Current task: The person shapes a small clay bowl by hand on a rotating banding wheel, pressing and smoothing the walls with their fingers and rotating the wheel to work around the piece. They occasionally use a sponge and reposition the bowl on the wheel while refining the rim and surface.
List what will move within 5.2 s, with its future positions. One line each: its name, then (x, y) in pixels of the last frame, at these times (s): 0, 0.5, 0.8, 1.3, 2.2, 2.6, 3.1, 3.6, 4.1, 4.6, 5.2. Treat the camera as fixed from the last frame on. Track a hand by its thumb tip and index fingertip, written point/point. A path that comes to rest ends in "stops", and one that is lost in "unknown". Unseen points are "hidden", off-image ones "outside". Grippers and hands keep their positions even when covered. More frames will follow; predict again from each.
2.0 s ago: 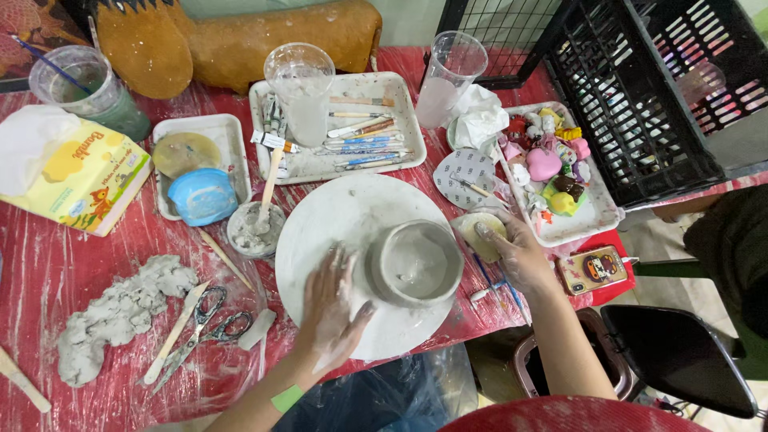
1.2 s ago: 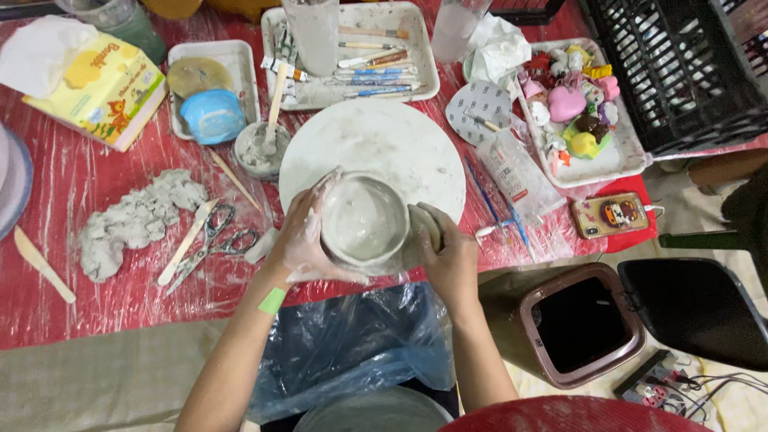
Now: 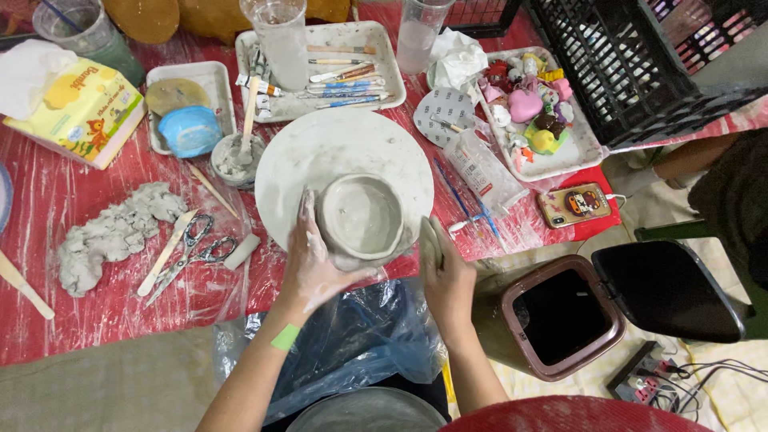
small grey clay bowl: (360, 220) (361, 226) (368, 222) (369, 220) (385, 199) (388, 196) (390, 192) (388, 188) (390, 186) (375, 203) (381, 202)
yellowish half-round sponge: (428, 242) (397, 293) (420, 244) (404, 286) (424, 212) (410, 255) (422, 218) (458, 223) (401, 236) (427, 187) (417, 211)
left hand: (376, 272)/(308, 190) (379, 270)/(315, 199) (387, 261)/(324, 203) (387, 259)/(322, 205) (388, 258)/(337, 175) (397, 253)/(344, 177) (401, 250)/(347, 179) (401, 243)/(335, 166) (396, 230)/(340, 165) (364, 256)/(322, 155) (397, 246)/(332, 165)
right hand: (428, 246)/(435, 221) (401, 293)/(404, 266) (425, 240)/(432, 218) (416, 280)/(417, 258) (431, 204)/(435, 188) (424, 251)/(427, 228) (426, 212)/(438, 187) (469, 219)/(471, 204) (413, 229)/(424, 209) (436, 178)/(440, 159) (432, 207)/(427, 187)

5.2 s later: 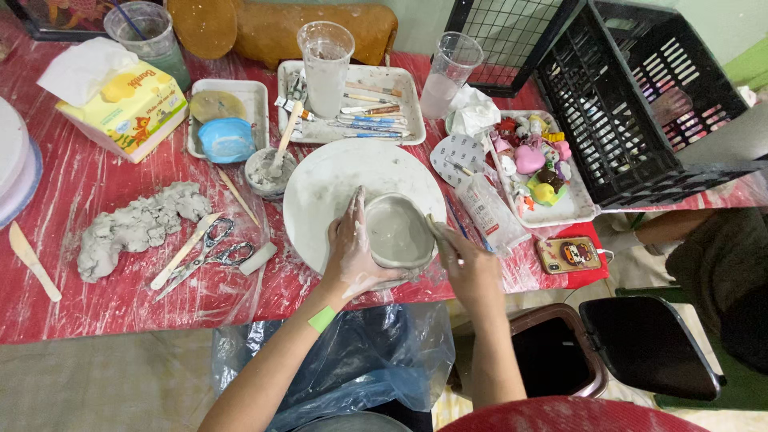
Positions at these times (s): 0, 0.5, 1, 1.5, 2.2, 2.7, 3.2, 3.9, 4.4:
small grey clay bowl: (397, 233) (393, 236) (392, 235) (383, 236) (360, 238) (354, 233) stops
yellowish half-round sponge: (443, 244) (417, 227) (445, 261) (415, 183) (403, 210) stops
left hand: (405, 277)/(357, 192) (398, 284)/(355, 196) (399, 285)/(358, 195) (386, 281)/(357, 196) (349, 288)/(325, 193) (338, 275)/(312, 181) (365, 285)/(310, 199) (360, 271)/(320, 192) (356, 259)/(320, 188)
right hand: (445, 243)/(442, 225) (450, 244)/(427, 232) (459, 261)/(458, 249) (433, 207)/(423, 185) (372, 285)/(375, 267) (412, 239)/(397, 207) (395, 261)/(418, 219) (407, 244)/(413, 212) (348, 205)/(342, 182)

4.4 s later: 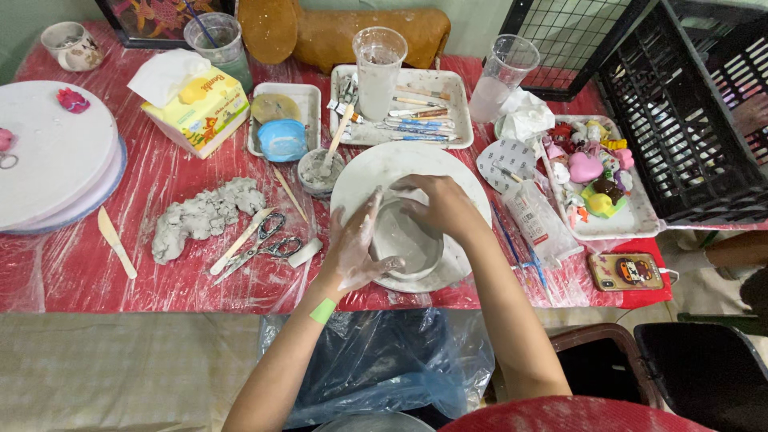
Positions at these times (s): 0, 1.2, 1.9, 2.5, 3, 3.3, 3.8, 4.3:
left hand: (409, 266)/(376, 193) (413, 286)/(384, 206) (409, 284)/(378, 204) (404, 283)/(376, 206) (401, 282)/(375, 207) stops
right hand: (403, 212)/(398, 189) (468, 269)/(443, 243) (468, 274)/(451, 253) (464, 275)/(445, 262) (443, 276)/(433, 257) (450, 255)/(437, 245) (473, 265)/(438, 261) (447, 243)/(436, 239)

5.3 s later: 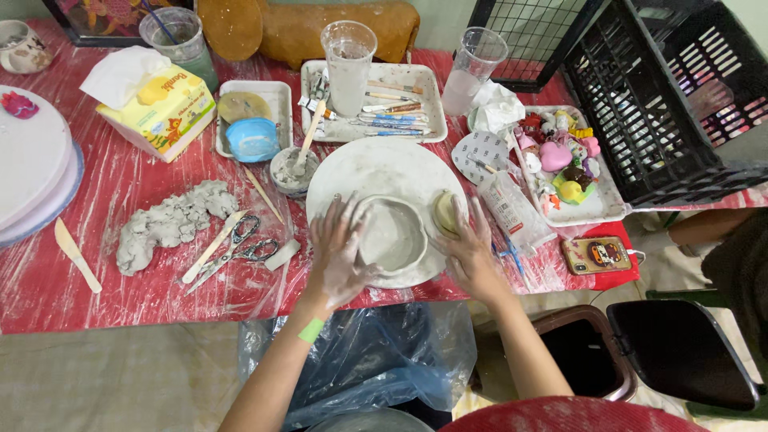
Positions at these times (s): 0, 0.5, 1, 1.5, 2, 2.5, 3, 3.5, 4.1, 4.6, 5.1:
small grey clay bowl: (390, 236) (383, 231) (398, 239) (429, 241) (422, 251) (412, 265) stops
round white banding wheel: (388, 212) (388, 212) (385, 216) (383, 229) (374, 239) (358, 256) stops
left hand: (389, 270)/(370, 207) (438, 262)/(400, 236) (386, 250)/(373, 219) (378, 246)/(371, 209) (393, 246)/(386, 212) (412, 228)/(420, 217) (412, 231)/(418, 206) (410, 294)/(402, 209) (400, 328)/(381, 229) (403, 323)/(380, 230) (407, 313)/(380, 229)
right hand: (452, 257)/(432, 236) (435, 246)/(436, 214) (438, 211)/(441, 191) (436, 211)/(432, 202) (465, 241)/(471, 219) (432, 254)/(449, 233) (453, 255)/(461, 225) (484, 270)/(474, 223) (414, 250)/(417, 210) (416, 236)/(416, 204) (400, 233)/(393, 206)

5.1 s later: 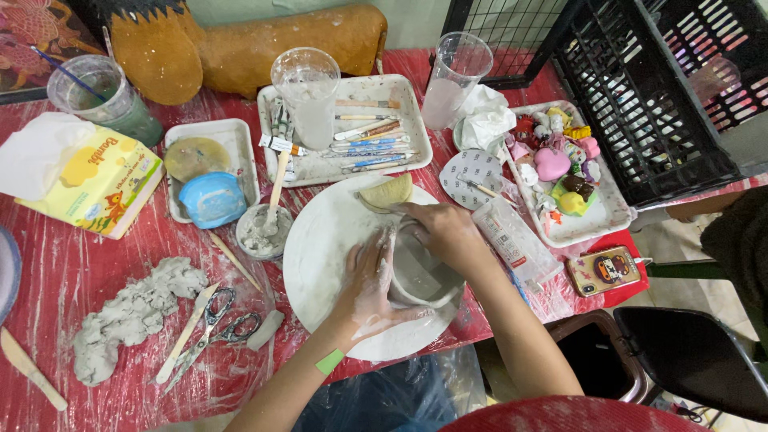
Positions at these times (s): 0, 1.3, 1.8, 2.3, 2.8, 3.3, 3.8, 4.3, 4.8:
left hand: (426, 315)/(388, 231) (426, 323)/(384, 229) (422, 327)/(383, 235) (418, 328)/(384, 235) (419, 329)/(384, 237) (413, 309)/(377, 235) stops
right hand: (409, 232)/(399, 204) (467, 266)/(450, 213) (439, 225)/(433, 209) (438, 237)/(420, 217) (465, 269)/(447, 237) (456, 246)/(447, 234) (442, 238)/(439, 225) (454, 230)/(446, 217) (418, 230)/(415, 201)

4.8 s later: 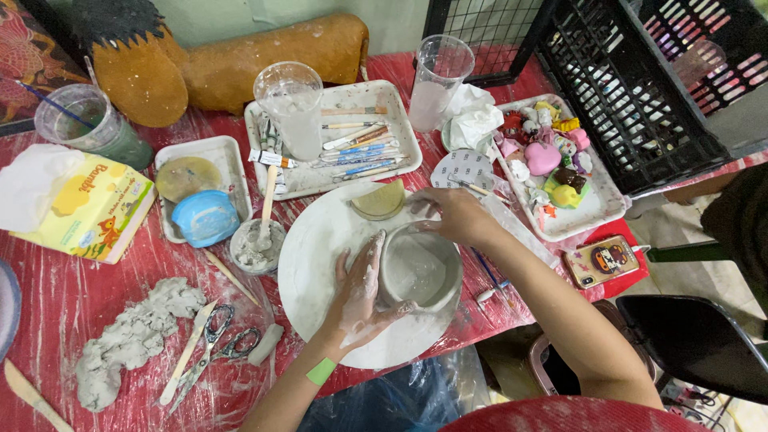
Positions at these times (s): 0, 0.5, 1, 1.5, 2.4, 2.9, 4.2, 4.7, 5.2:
small grey clay bowl: (419, 268) (425, 266) (424, 266) (426, 259) (418, 261) (416, 266) (380, 213) (381, 210) (364, 211)
round white banding wheel: (367, 274) (367, 274) (367, 274) (367, 274) (367, 274) (367, 274) (377, 264) stops
left hand: (415, 307)/(378, 236) (422, 316)/(383, 238) (421, 321)/(380, 237) (427, 315)/(392, 211) (359, 243)/(370, 179) (408, 315)/(372, 236) (384, 266)/(327, 179) (384, 253)/(324, 154) (292, 208)/(296, 191)
right hand: (416, 228)/(411, 200) (466, 237)/(450, 215) (473, 273)/(475, 236) (470, 237)/(444, 205) (495, 220)/(433, 190) (478, 265)/(469, 223) (432, 191)/(419, 160) (471, 171)/(445, 146) (450, 174)/(422, 154)

